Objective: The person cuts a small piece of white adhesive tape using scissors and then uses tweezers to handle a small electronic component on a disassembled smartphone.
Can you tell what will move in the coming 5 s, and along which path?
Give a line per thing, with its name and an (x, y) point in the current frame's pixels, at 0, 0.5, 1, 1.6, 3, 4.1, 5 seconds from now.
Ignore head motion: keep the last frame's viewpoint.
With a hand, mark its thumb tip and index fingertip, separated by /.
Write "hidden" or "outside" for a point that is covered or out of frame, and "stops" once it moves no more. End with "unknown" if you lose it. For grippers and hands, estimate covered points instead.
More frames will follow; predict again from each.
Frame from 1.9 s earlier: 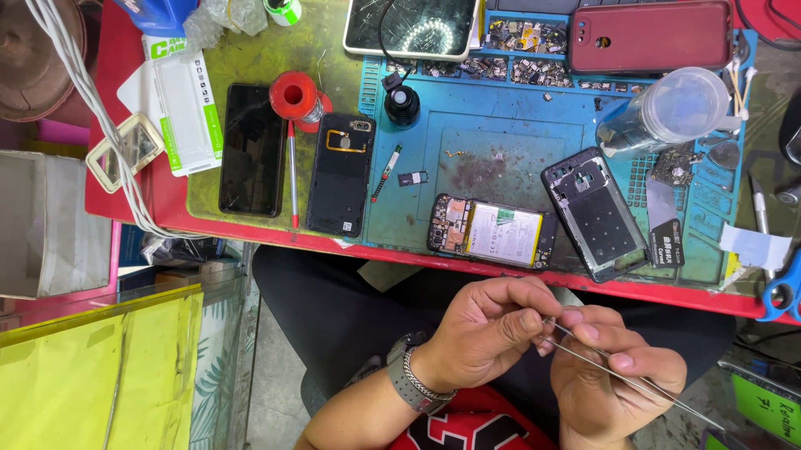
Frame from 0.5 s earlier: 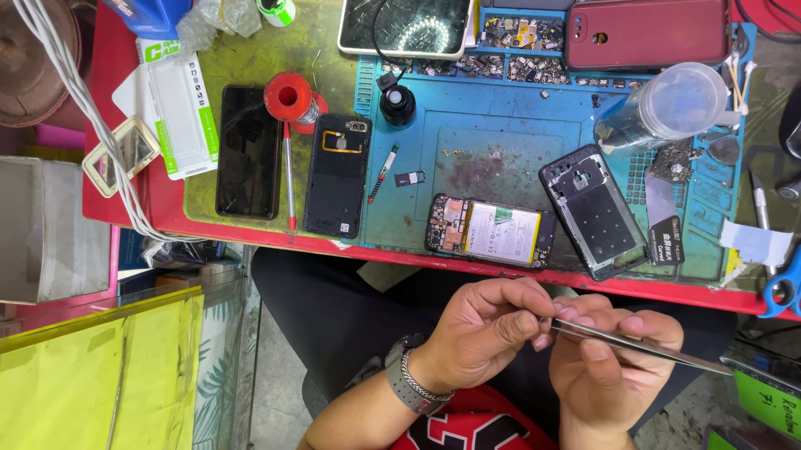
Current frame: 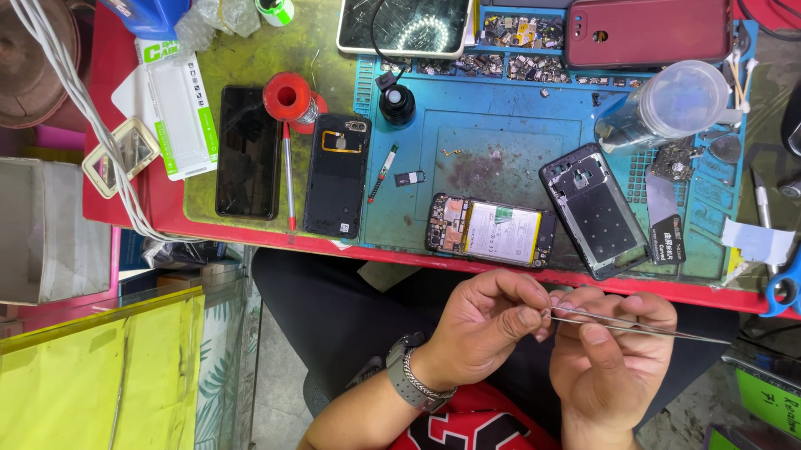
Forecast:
metal tweezers: (638, 326) (636, 323) (637, 323) (635, 321) (638, 330) (627, 311) (726, 285)
tiny phone component: (547, 312) (546, 315) (546, 313) (547, 312) (546, 312) (536, 300) hidden
left hand: (536, 316)/(539, 304) (536, 315)/(529, 300) (537, 316)/(531, 303) (539, 316)/(540, 306) (537, 315)/(540, 307) (522, 300)/(531, 295) (458, 258)/(472, 252)
right hand: (591, 332)/(631, 307) (589, 329)/(622, 304) (588, 329)/(621, 311) (588, 327)/(619, 309) (584, 330)/(619, 318) (583, 313)/(607, 303) (670, 268)/(679, 263)

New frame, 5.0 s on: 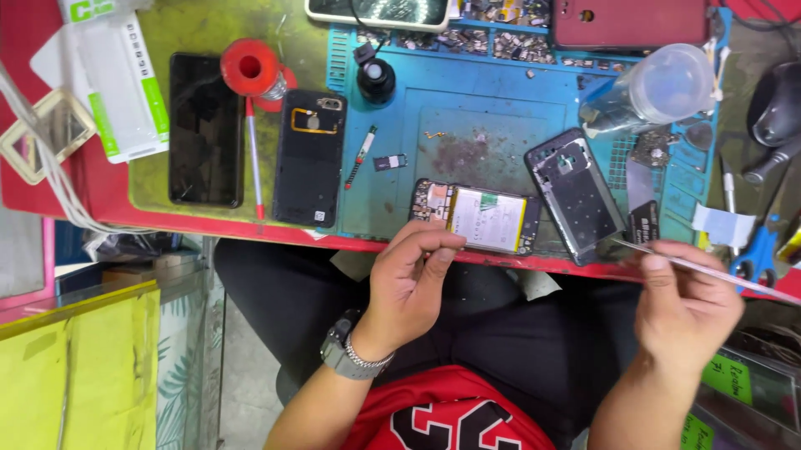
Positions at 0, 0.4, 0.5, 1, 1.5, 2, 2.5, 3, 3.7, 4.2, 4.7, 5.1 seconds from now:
metal tweezers: (701, 269) (568, 231) (563, 225) (554, 224) (585, 318) (577, 341) (580, 339) (577, 337) (576, 337) (582, 335) (754, 253) (732, 211)
tiny phone component: hidden hidden hidden hidden hidden (504, 264) (503, 262) (500, 260) (500, 260) (501, 260) (501, 276) (501, 288)
left hand: (447, 248)/(460, 241) (433, 241)/(437, 229) (432, 239)/(436, 228) (437, 240)/(439, 226) (470, 256)/(466, 258) (494, 264)/(485, 272) (496, 263)/(487, 268) (492, 261)/(484, 266) (493, 263)/(484, 268) (495, 261)/(483, 263) (473, 264)/(463, 260) (489, 282)/(481, 271)
right hand: (648, 253)/(657, 248) (530, 227)/(543, 224) (526, 224)/(539, 220) (523, 223)/(536, 220) (550, 290)/(573, 297) (542, 306)/(567, 318) (537, 302)/(560, 313) (534, 300)/(554, 312) (532, 301)/(552, 311) (534, 300)/(557, 310) (703, 253)/(679, 259) (710, 224)/(731, 225)

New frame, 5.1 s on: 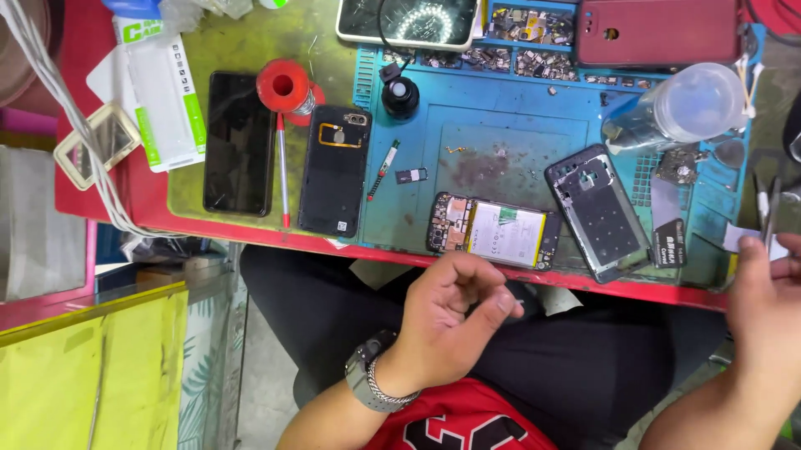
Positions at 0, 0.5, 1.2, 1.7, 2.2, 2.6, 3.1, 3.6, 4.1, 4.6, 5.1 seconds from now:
tiny phone component: (519, 302) (563, 356) (573, 375) (573, 379) (573, 375) (569, 367) (571, 371) (572, 368) (569, 362) (566, 355) (568, 350)
left hand: (507, 297)/(499, 286) (552, 350)/(553, 349) (554, 384)/(577, 387) (560, 393)/(572, 393) (560, 389)/(575, 389) (549, 371)/(569, 378) (548, 367)/(571, 369) (562, 372)/(572, 362) (563, 362)/(568, 357) (559, 355)/(563, 353) (559, 354)/(560, 342)
right hand: (743, 244)/(766, 246) (556, 363)/(566, 343) (570, 373)/(577, 360) (567, 376)/(577, 366) (572, 378)/(578, 363) (570, 376)/(569, 359) (568, 375)/(573, 360) (566, 370)/(574, 363) (571, 363)/(573, 359) (568, 357)/(570, 353) (581, 350)/(579, 349)

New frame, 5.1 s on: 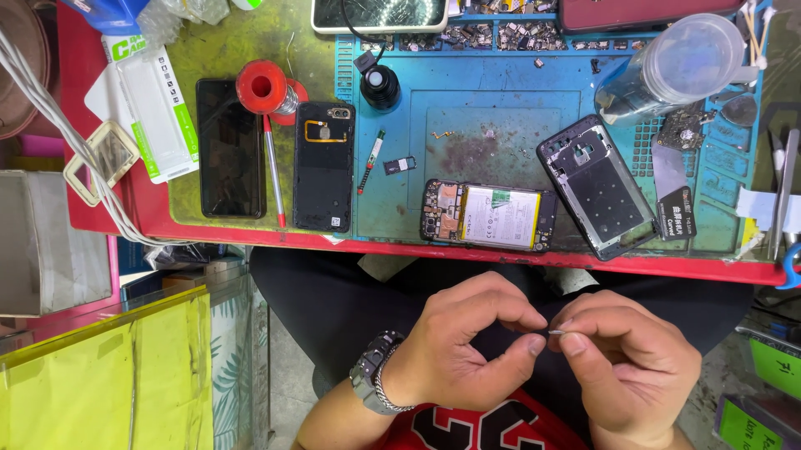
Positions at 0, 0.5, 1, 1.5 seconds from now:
left hand: (537, 337)/(539, 326) (546, 334)/(543, 333) (478, 286)/(481, 293) (418, 247)/(424, 236)

